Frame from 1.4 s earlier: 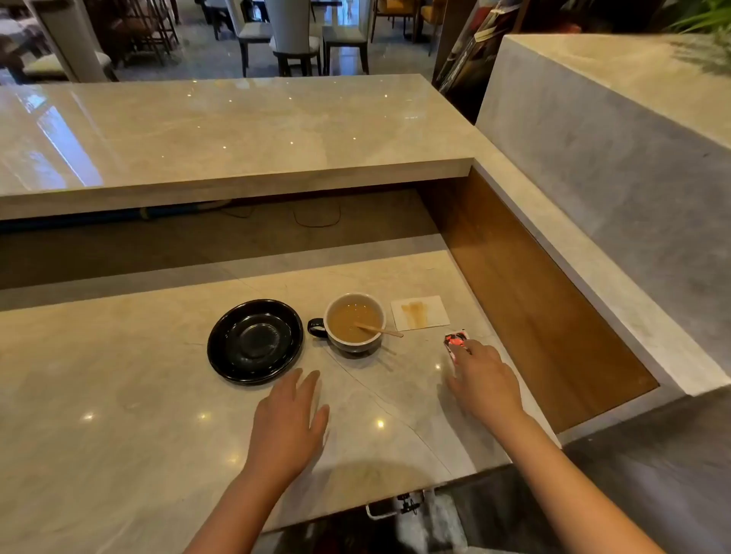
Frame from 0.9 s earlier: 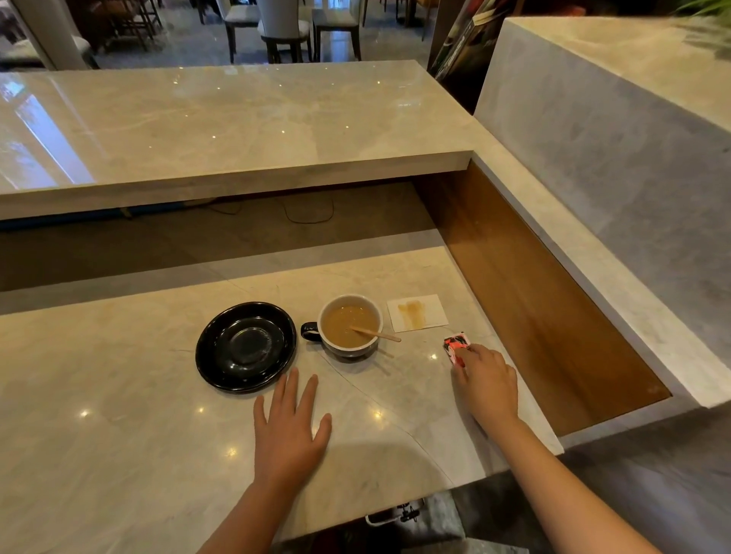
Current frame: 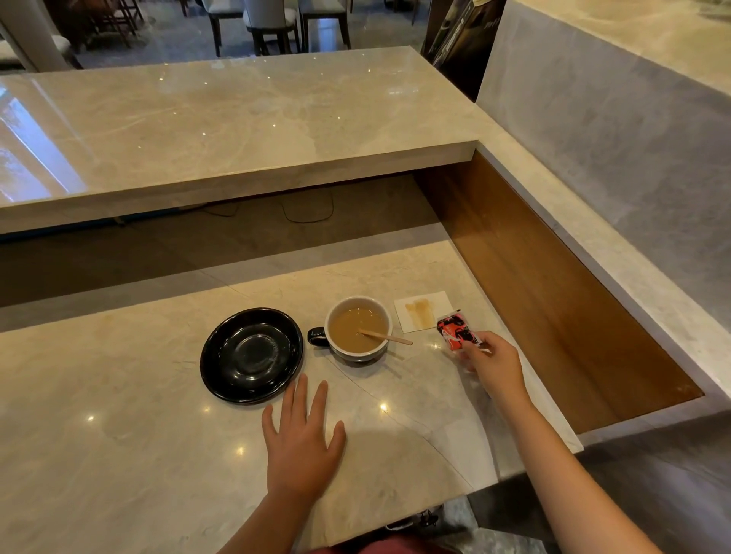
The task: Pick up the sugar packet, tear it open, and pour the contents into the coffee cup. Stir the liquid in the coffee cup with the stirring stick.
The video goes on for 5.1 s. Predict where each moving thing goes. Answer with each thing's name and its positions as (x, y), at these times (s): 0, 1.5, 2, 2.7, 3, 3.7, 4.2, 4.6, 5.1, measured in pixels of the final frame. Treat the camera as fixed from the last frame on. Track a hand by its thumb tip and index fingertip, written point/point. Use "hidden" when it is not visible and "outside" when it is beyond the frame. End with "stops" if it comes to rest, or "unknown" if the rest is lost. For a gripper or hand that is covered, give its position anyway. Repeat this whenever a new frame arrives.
red and black sugar packet: (457, 331) (361, 296) (369, 298) (408, 268) (433, 281) (469, 346) stops
wooden stirring stick: (385, 337) (385, 337) (385, 337) (385, 337) (385, 337) (385, 337) (385, 337) (381, 338) (365, 317)
right hand: (468, 343)/(460, 339) (376, 296)/(371, 283) (396, 299)/(386, 299) (414, 287)/(413, 280) (445, 300)/(444, 295) (486, 353)/(491, 348) (446, 359)/(451, 336) (393, 343)/(391, 336) (379, 311)/(374, 305)

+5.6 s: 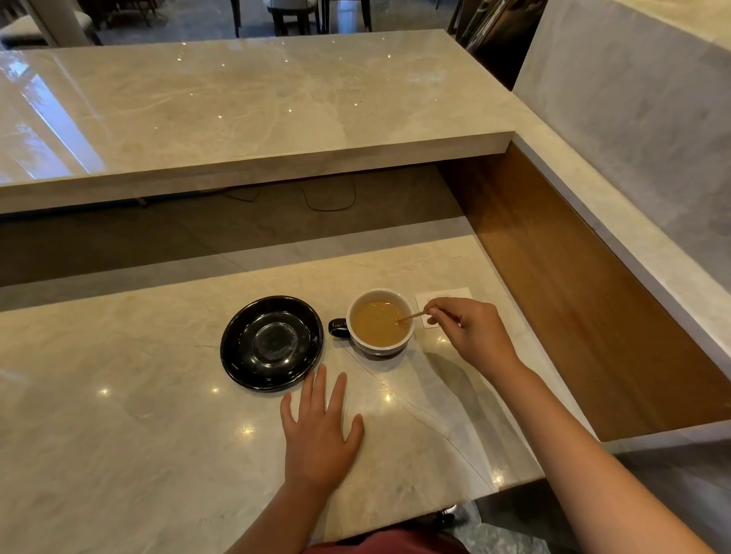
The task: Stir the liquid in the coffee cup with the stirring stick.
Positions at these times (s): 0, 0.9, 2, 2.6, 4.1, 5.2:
wooden stirring stick: (419, 314) (410, 310) (415, 312) (395, 315) (414, 311) (452, 328)
right hand: (433, 310)/(426, 308) (426, 309)/(417, 306) (430, 307)/(422, 306) (420, 305)/(410, 302) (424, 312)/(418, 311) (498, 328)/(482, 331)

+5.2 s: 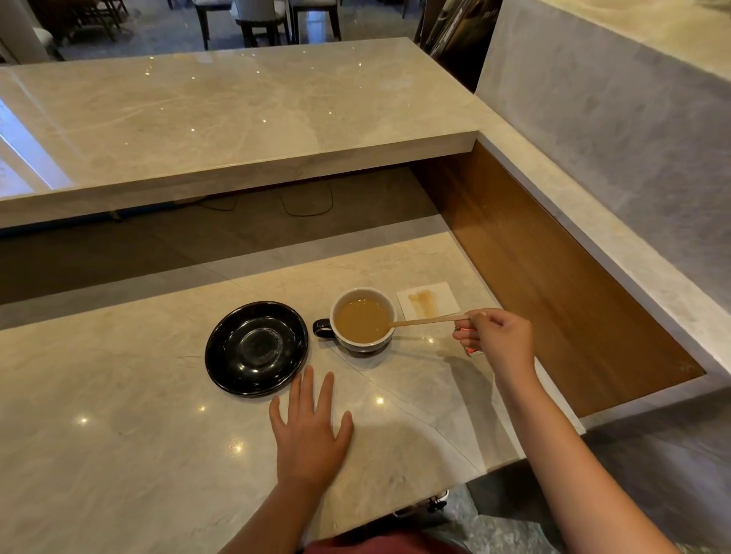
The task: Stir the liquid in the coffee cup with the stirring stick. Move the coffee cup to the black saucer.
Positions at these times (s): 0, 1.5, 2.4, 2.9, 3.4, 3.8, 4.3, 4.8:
wooden stirring stick: (432, 320) (425, 324) (417, 320) stops
black and white coffee cup: (363, 321) (363, 321) (363, 321) (360, 322) (338, 313) (272, 315) (248, 334) (247, 334)
right hand: (475, 317)/(460, 320) (436, 365)/(432, 355) (351, 353)/(344, 285) (358, 356)/(341, 294) (331, 347)/(317, 283) (269, 350)/(251, 285) (245, 368)/(227, 308) (246, 369)/(224, 305)

